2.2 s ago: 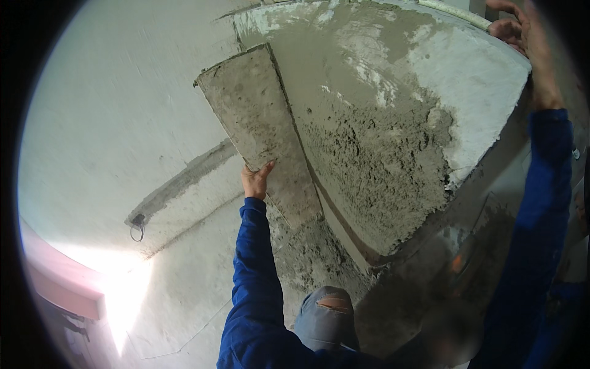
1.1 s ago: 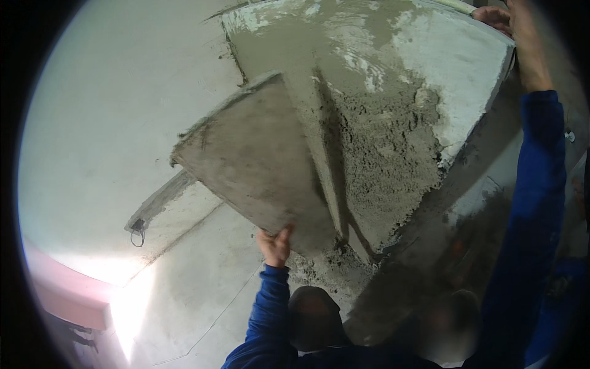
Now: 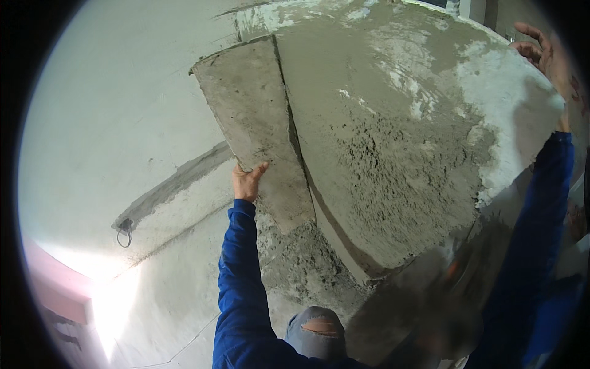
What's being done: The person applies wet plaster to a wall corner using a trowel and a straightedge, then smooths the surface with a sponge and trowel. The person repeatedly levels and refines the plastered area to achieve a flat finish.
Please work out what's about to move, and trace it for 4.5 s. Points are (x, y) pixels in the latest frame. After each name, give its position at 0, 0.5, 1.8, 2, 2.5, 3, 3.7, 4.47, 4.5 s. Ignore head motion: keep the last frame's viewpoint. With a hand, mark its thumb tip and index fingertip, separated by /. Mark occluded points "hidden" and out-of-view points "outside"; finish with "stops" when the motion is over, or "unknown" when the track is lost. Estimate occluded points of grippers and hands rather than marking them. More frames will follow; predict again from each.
long flat straightedge board: (259, 134) (296, 179) (264, 138) (276, 154) (255, 119) (271, 138) (246, 207) (252, 174) (253, 170)
left hand: (265, 164)/(259, 156) (302, 227)/(294, 218) (274, 172)/(266, 164) (279, 186)/(270, 177) (254, 132)/(247, 127) (279, 172)/(273, 165) (278, 267)/(268, 257) (251, 192)/(242, 186) (253, 184)/(244, 178)

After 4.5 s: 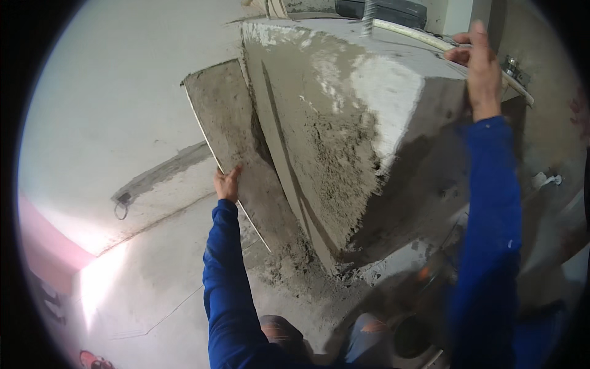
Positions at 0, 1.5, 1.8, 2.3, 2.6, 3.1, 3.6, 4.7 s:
long flat straightedge board: (240, 155) (252, 124) (256, 140) (261, 159) (244, 103) (253, 137) (261, 161) (257, 161)
left hand: (237, 166)/(232, 161) (247, 148)/(242, 142) (265, 177)/(259, 170) (266, 213)/(259, 201) (241, 135)/(234, 127) (269, 196)/(261, 185) (281, 246)/(274, 236) (261, 197)/(255, 188)
right hand: (476, 28)/(454, 36) (478, 20)/(457, 36) (478, 15)/(459, 34) (470, 20)/(454, 40) (467, 19)/(455, 40) (462, 16)/(449, 38) (457, 19)/(451, 34) (481, 26)/(463, 40)

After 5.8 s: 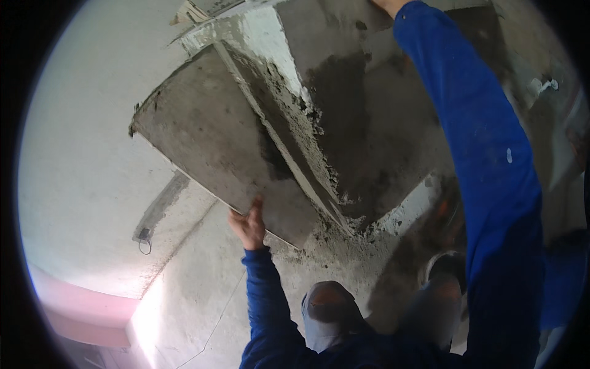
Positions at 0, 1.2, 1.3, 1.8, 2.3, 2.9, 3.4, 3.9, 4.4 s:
long flat straightedge board: (226, 148) (199, 217) (186, 215) (157, 192) (244, 120) (513, 123) (509, 132) stops
pointed trowel with pale handle: hidden hidden hidden (481, 292) (481, 292) (481, 272) (492, 253) (515, 187) (504, 215)
left hand: (257, 197)/(246, 188) (234, 257)/(223, 251) (227, 260)/(217, 254) (212, 258)/(198, 240) (271, 258)/(247, 204) (503, 154)/(499, 133) (503, 158)/(502, 145) (507, 163)/(505, 147) (507, 153)/(503, 139)
right hand: outside outside outside (498, 107)/(486, 83) (512, 274)/(515, 270) (462, 301)/(467, 299) (476, 287)/(481, 283) (507, 239)/(504, 237) (494, 257)/(490, 257)

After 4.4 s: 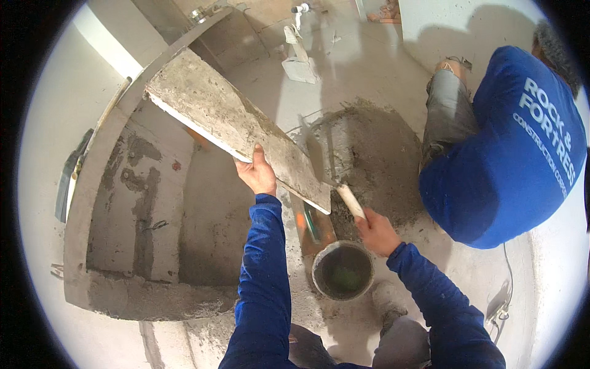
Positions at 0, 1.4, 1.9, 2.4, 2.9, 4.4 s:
long flat straightedge board: (240, 129) outside (150, 367) (157, 358) stops
pointed trowel with pale handle: (330, 177) (366, 210) (351, 222) (349, 232) (347, 231) (392, 213)
left hand: (258, 145)/(245, 139) outside outside outside outside (270, 320)/(273, 310)
right hand: (358, 220)/(359, 220) (384, 231)/(381, 223) (370, 238)/(377, 238) (366, 248)/(372, 249) (363, 243)/(368, 247) (403, 236)/(409, 230)

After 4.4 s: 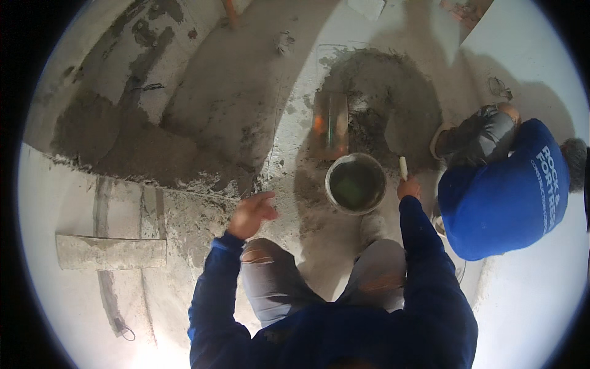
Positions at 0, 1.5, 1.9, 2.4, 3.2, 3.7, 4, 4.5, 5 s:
pointed trowel with pale handle: (401, 155) hidden hidden (386, 163) hidden hidden hidden hidden hidden
green sponge: (349, 193) (352, 173) (354, 172) (351, 186) (322, 174) (259, 229) (222, 251) (79, 224) (97, 223)
rectangular finishing trowel with green-orange handle: (331, 125) (331, 125) (331, 125) (331, 125) (328, 125) (313, 118) (315, 154) (314, 175) (240, 196)
left hand: (271, 209)/(276, 199) (362, 182)/(363, 172) (359, 174)/(359, 163) (358, 177)/(351, 174) (329, 180)/(315, 164) (266, 230)/(257, 213) (233, 254)/(229, 230) (95, 222)/(85, 188) (108, 219)/(98, 207)
right hand: (402, 179)/(408, 177) (362, 177)/(358, 165) (353, 180)/(350, 166) (366, 178)/(359, 176) (328, 124)/(331, 125) (315, 107)/(312, 106) (323, 143)/(333, 134) (331, 175)/(340, 162) (248, 229)/(266, 192)

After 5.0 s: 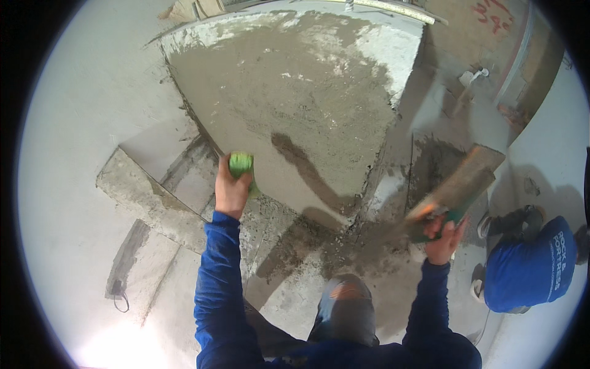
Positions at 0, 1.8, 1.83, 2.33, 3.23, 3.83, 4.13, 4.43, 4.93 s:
green sponge: (242, 168) (230, 173) (230, 173) (226, 173) (219, 170) (212, 164) (218, 164) (218, 164) (203, 164)
rectangular finishing trowel with green-orange handle: (449, 198) (279, 72) (266, 61) (274, 63) (277, 144) (332, 140) (262, 83) (382, 111) (297, 136)
left hand: (248, 174)/(237, 157) (226, 169)/(222, 167) (227, 168)/(223, 166) (223, 169)/(219, 168) (215, 165)/(214, 164) (210, 159)/(210, 157) (214, 159)/(215, 158) (215, 158)/(219, 158) (199, 158)/(199, 157)
right hand: (447, 219)/(452, 203) (286, 110)/(291, 81) (272, 100)/(277, 72) (270, 89)/(278, 64) (278, 152)/(276, 131) (335, 158)/(336, 132) (234, 103)/(242, 83) (380, 133)/(378, 97) (278, 152)/(278, 128)

